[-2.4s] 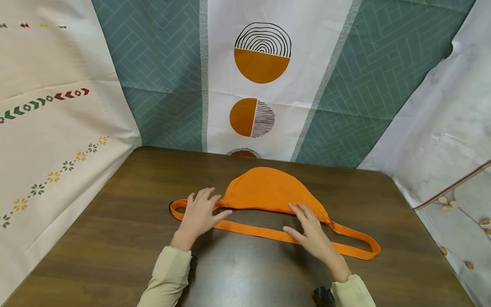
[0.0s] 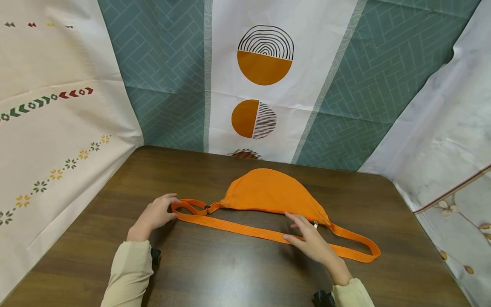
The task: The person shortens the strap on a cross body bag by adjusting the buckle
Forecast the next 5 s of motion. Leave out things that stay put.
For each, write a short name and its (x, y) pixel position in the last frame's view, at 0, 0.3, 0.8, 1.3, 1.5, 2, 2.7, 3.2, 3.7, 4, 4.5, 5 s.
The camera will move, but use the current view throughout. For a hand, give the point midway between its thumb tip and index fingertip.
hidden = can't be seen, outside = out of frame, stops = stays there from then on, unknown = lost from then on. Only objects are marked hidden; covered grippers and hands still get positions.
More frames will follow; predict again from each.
left hand: (176, 210) (177, 211) (177, 214) (185, 210) (190, 209) (204, 210) (226, 213) (241, 216) (244, 218) stops
right hand: (282, 225) (282, 225) (282, 226) (280, 227) (280, 227) (278, 227) (267, 220) (253, 215) (249, 220) (251, 223) (252, 218) (251, 217)

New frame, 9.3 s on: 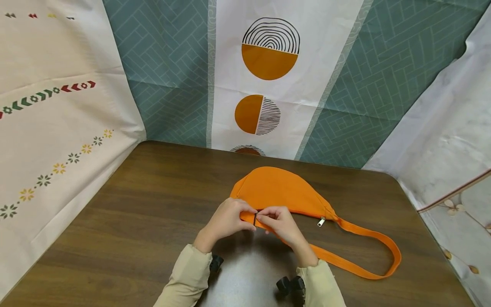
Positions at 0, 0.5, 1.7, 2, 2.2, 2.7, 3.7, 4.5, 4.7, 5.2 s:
left hand: (255, 222) (251, 219) (257, 216) (255, 214) (255, 215) (251, 214) (244, 217) (234, 212) (231, 211) (225, 208)
right hand: (255, 219) (264, 219) (256, 216) (254, 217) (255, 218) (254, 215) (259, 209) (262, 208) stops

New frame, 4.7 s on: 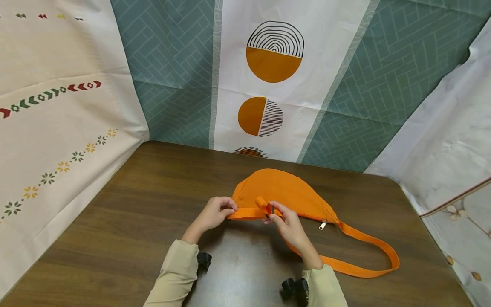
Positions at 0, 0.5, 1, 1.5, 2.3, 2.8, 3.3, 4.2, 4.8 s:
left hand: (233, 212) (227, 208) (241, 206) (251, 209) (232, 205) (220, 205) (220, 203) (245, 208) (257, 209)

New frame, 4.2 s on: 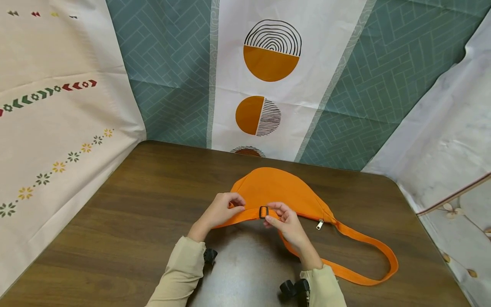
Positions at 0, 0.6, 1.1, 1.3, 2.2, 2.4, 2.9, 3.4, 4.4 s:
left hand: (243, 208) (254, 209) (256, 211) (257, 213) (258, 217) (258, 219) (262, 222) (257, 221) (261, 225)
right hand: (264, 213) (263, 215) (261, 216) (261, 217) (264, 217) (264, 217) (262, 218) (269, 222) (262, 221)

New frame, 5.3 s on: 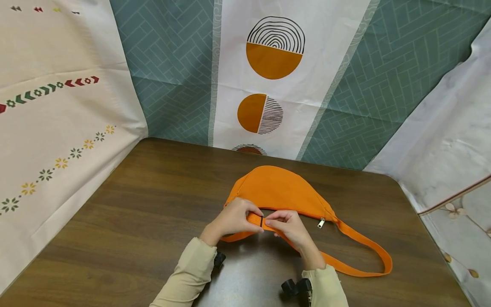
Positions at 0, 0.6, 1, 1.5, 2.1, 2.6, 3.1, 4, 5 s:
left hand: (261, 225) (257, 222) (257, 223) (262, 226) (258, 223) (257, 224) (261, 225) (255, 219) (243, 222)

